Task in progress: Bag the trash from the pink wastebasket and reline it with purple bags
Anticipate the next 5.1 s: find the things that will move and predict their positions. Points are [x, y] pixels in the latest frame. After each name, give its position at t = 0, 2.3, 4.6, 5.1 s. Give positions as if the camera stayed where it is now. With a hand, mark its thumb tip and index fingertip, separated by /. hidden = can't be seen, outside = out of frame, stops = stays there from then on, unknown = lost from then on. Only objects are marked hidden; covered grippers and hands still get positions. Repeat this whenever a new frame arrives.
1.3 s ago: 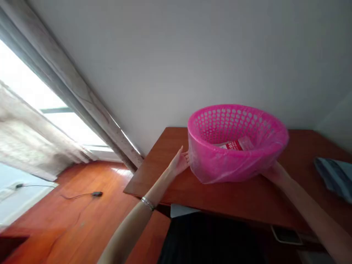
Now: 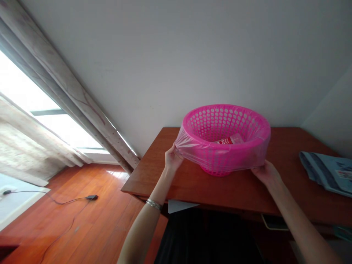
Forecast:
right hand: [256, 159]/[259, 155] [258, 152]/[255, 148] unknown

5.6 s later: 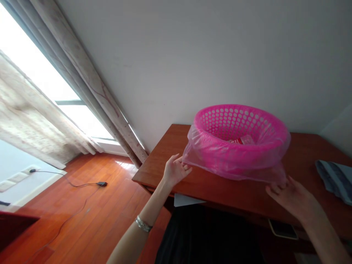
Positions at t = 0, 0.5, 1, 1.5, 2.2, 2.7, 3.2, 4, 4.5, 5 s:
translucent purple bag with trash: [237, 155] [235, 152] [235, 152] [237, 153] [241, 142] [236, 130] [237, 132] [232, 128] [235, 121] [232, 122]
left hand: [180, 155]/[186, 156] [201, 164]/[202, 172] [206, 171]/[197, 187] [209, 169]/[198, 197] [228, 164]/[244, 135] [236, 136]/[249, 120] [218, 123]/[221, 121] [187, 115]/[193, 111] [184, 91]/[184, 90] [203, 87]/[198, 92]
right hand: [285, 178]/[285, 175] [270, 172]/[261, 173] [283, 176]/[275, 173] unknown

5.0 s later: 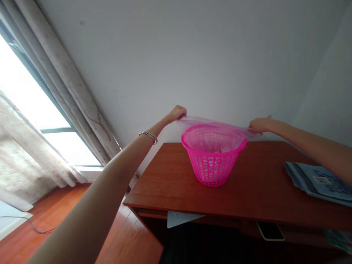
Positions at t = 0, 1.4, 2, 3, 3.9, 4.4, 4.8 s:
translucent purple bag with trash: [215, 136] [216, 126] [218, 125] [217, 126] [216, 125] [216, 127] [215, 133]
left hand: [186, 113]/[183, 116] [170, 102]/[165, 109] [171, 134]/[171, 123] [159, 111]/[163, 109] [175, 122]/[175, 112] [188, 102]/[196, 97] [186, 104]/[188, 112]

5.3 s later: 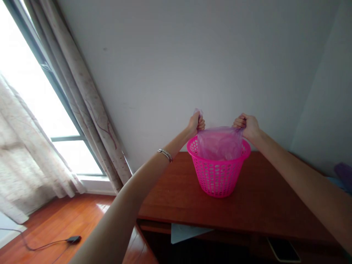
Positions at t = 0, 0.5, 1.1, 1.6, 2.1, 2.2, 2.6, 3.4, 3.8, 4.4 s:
translucent purple bag with trash: [219, 144] [218, 138] [219, 116] [228, 137] [253, 196] [244, 211] [229, 191] [220, 171] [222, 175] [223, 178]
left hand: [201, 114]/[197, 121] [202, 101]/[198, 107] [198, 54]/[198, 63] unknown
right hand: [239, 115]/[244, 119] [240, 99]/[243, 103] [252, 54]/[253, 56] unknown

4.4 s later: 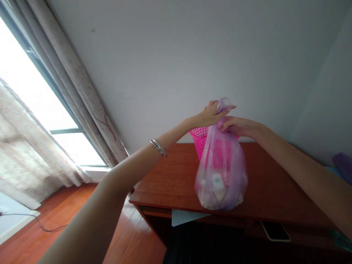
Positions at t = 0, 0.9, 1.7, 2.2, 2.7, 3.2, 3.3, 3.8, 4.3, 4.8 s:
left hand: [230, 111]/[235, 108] [198, 103]/[201, 110] [204, 111]/[208, 114] [210, 112]/[211, 118] [210, 112]/[213, 118] [222, 125]/[224, 130] [222, 124]/[221, 131] [218, 125]/[221, 129] [221, 125]/[221, 129] [216, 113]/[217, 119]

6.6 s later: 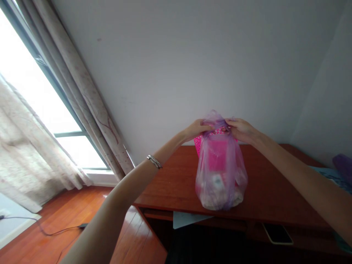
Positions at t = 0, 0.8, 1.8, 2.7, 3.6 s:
left hand: [214, 129]/[218, 127] [205, 118]/[213, 118] [200, 116]/[212, 126] [205, 124]/[209, 122] [210, 133]/[216, 129]
right hand: [223, 122]/[223, 124] [224, 116]/[222, 123] [226, 117]/[225, 122] [217, 127]/[216, 135] [216, 127]/[217, 133]

